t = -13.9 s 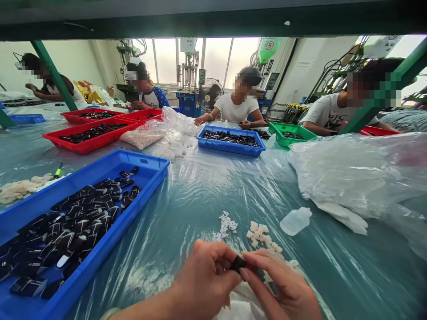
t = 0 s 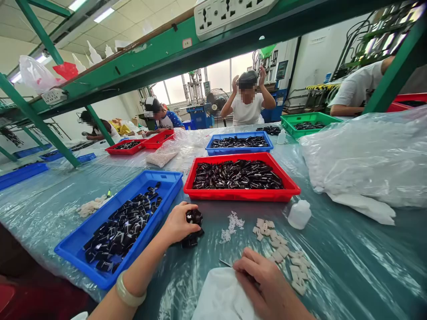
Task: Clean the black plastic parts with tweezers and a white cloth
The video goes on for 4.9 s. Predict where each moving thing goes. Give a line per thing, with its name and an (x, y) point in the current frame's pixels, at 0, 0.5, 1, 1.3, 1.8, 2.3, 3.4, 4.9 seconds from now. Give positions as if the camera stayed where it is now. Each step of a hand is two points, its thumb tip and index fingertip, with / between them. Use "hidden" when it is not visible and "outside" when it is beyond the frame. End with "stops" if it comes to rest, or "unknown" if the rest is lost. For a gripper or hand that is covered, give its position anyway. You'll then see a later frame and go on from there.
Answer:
handful of black plastic parts: (193, 222) (190, 221) (181, 219) stops
black plastic part: hidden (213, 229) (216, 227) (217, 229) (220, 233) (222, 237) (228, 245) (224, 239)
small translucent squeeze bottle: (299, 214) (299, 214) (299, 214) (299, 214) (299, 214) (299, 214) (289, 216) (284, 211)
metal tweezers: (231, 266) (229, 264) (230, 263) (230, 264) (230, 264) (239, 262) (260, 275) hidden
left hand: (198, 227)/(199, 208) (200, 215)/(199, 204) (208, 229)/(219, 232) (210, 229)/(220, 230) (218, 222)/(223, 228) (215, 220)/(225, 231) (221, 231)/(230, 238) (217, 228)/(225, 232)
right hand: (240, 266)/(238, 281) (239, 268)/(236, 278) (240, 266)/(235, 277) (240, 267)/(236, 279) (240, 269)/(236, 279) (255, 256)/(244, 251) (280, 219)/(287, 207) unknown

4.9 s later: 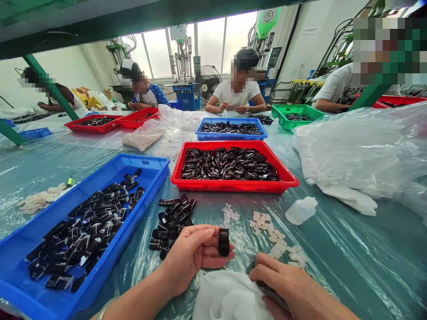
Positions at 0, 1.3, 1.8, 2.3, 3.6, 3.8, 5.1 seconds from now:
black plastic part: (224, 242) (226, 245) (228, 252) (228, 252) (235, 265) (235, 264) (246, 286)
small translucent squeeze bottle: (301, 211) (301, 211) (301, 211) (301, 211) (289, 226) (279, 235) (266, 264)
left hand: (216, 229)/(224, 232) (216, 229)/(228, 235) (217, 229)/(233, 245) (220, 231)/(230, 240) (232, 253)/(239, 251) (229, 246)/(238, 250) (252, 305)/(256, 296)

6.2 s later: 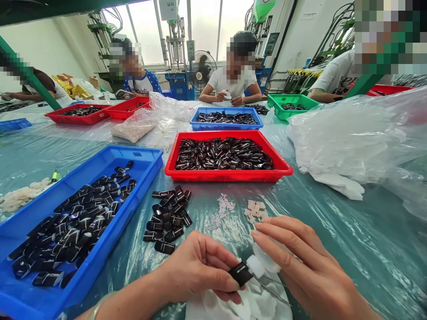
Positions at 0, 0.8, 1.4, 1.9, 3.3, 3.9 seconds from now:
black plastic part: (241, 274) (242, 278) (242, 278) (243, 279) (227, 246) (227, 246)
small translucent squeeze bottle: (263, 259) (264, 263) (264, 264) (264, 262) (308, 201) (308, 201)
left hand: (244, 287)/(247, 277) (244, 289)/(248, 277) (245, 289)/(249, 280) (245, 292)/(249, 280) (237, 256)/(235, 245) (238, 254)/(235, 248)
right hand: (277, 249)/(255, 240) (279, 256)/(253, 244) (278, 257)/(252, 243) (276, 257)/(252, 243) (304, 196)/(329, 181) (262, 238)/(268, 254)

